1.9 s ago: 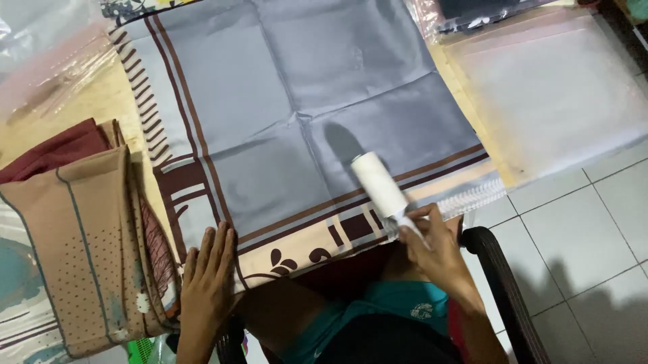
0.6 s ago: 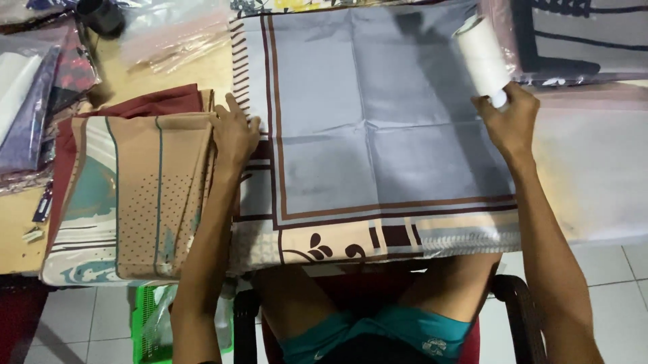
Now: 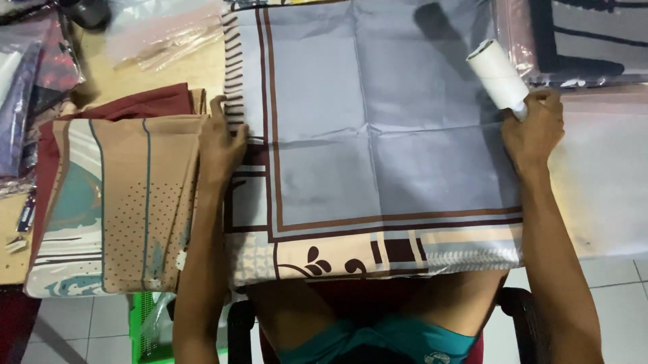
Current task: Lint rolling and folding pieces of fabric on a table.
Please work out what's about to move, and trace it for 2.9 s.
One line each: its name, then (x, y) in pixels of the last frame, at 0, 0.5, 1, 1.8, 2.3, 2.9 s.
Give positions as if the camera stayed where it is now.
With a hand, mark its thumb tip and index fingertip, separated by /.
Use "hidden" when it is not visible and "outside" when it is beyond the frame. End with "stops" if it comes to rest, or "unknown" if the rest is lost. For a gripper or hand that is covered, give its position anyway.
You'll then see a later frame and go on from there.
gray scarf with patterned border: (373, 140) (374, 141) (370, 144) (371, 152) (388, 220) (353, 258)
white lint roller: (503, 81) (503, 79) (498, 82) (529, 71) (455, 45) (450, 104)
left hand: (243, 124)/(228, 98) (240, 127)/(229, 100) (362, 143)/(365, 116) (462, 70)/(474, 58) (403, 148)/(377, 143) (361, 175)/(340, 177)
right hand: (516, 116)/(520, 108) (516, 113)/(521, 112) (489, 107)/(489, 112) (506, 107)/(507, 109) (448, 70)/(463, 66) (400, 204)/(380, 182)

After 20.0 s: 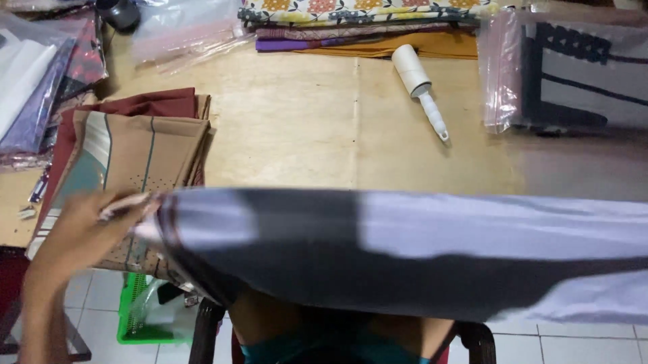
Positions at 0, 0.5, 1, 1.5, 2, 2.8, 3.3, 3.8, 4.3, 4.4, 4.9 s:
gray scarf with patterned border: (415, 253) (426, 229) (394, 225) (375, 216) stops
white lint roller: (418, 86) (418, 86) (418, 86) (424, 77) (382, 78) (262, 122) (259, 160) (277, 238) (290, 250) (278, 250) (365, 265)
left hand: (154, 208)/(162, 214) (247, 138)/(243, 122) (238, 134)/(225, 108) (200, 192)/(194, 154) (247, 251)/(235, 215) (230, 256)/(210, 223) (212, 208)/(212, 180) (241, 209)/(232, 177) (247, 214)/(230, 176) stops

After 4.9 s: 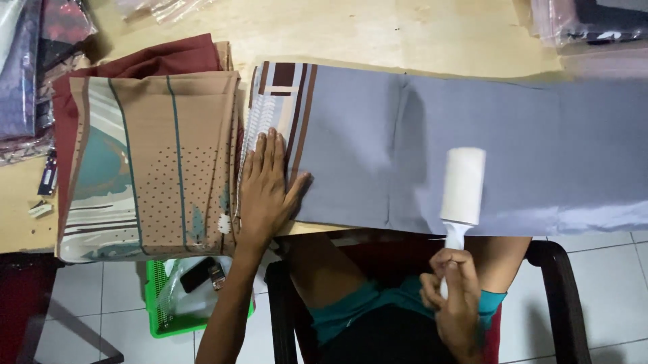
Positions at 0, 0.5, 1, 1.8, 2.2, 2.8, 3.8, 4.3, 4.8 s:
white lint roller: (461, 202) (324, 98) (316, 94) (393, 137) (366, 189) (555, 219) (629, 246) (416, 114) (534, 113)
left hand: (308, 173)/(280, 132) (290, 129)/(283, 93) (295, 93)/(284, 66) (310, 107)/(298, 69) (326, 173)/(318, 134) (326, 171)/(319, 132) (370, 181)/(361, 135) (383, 109)/(384, 75) (380, 109)/(379, 72)
right hand: (447, 260)/(433, 262) (322, 160)/(315, 151) (310, 141)/(305, 142) (382, 207)/(370, 207) (364, 244)/(355, 245) (511, 274)/(495, 267) (563, 280)/(545, 272) (415, 164)/(405, 160) (516, 159)/(507, 155)

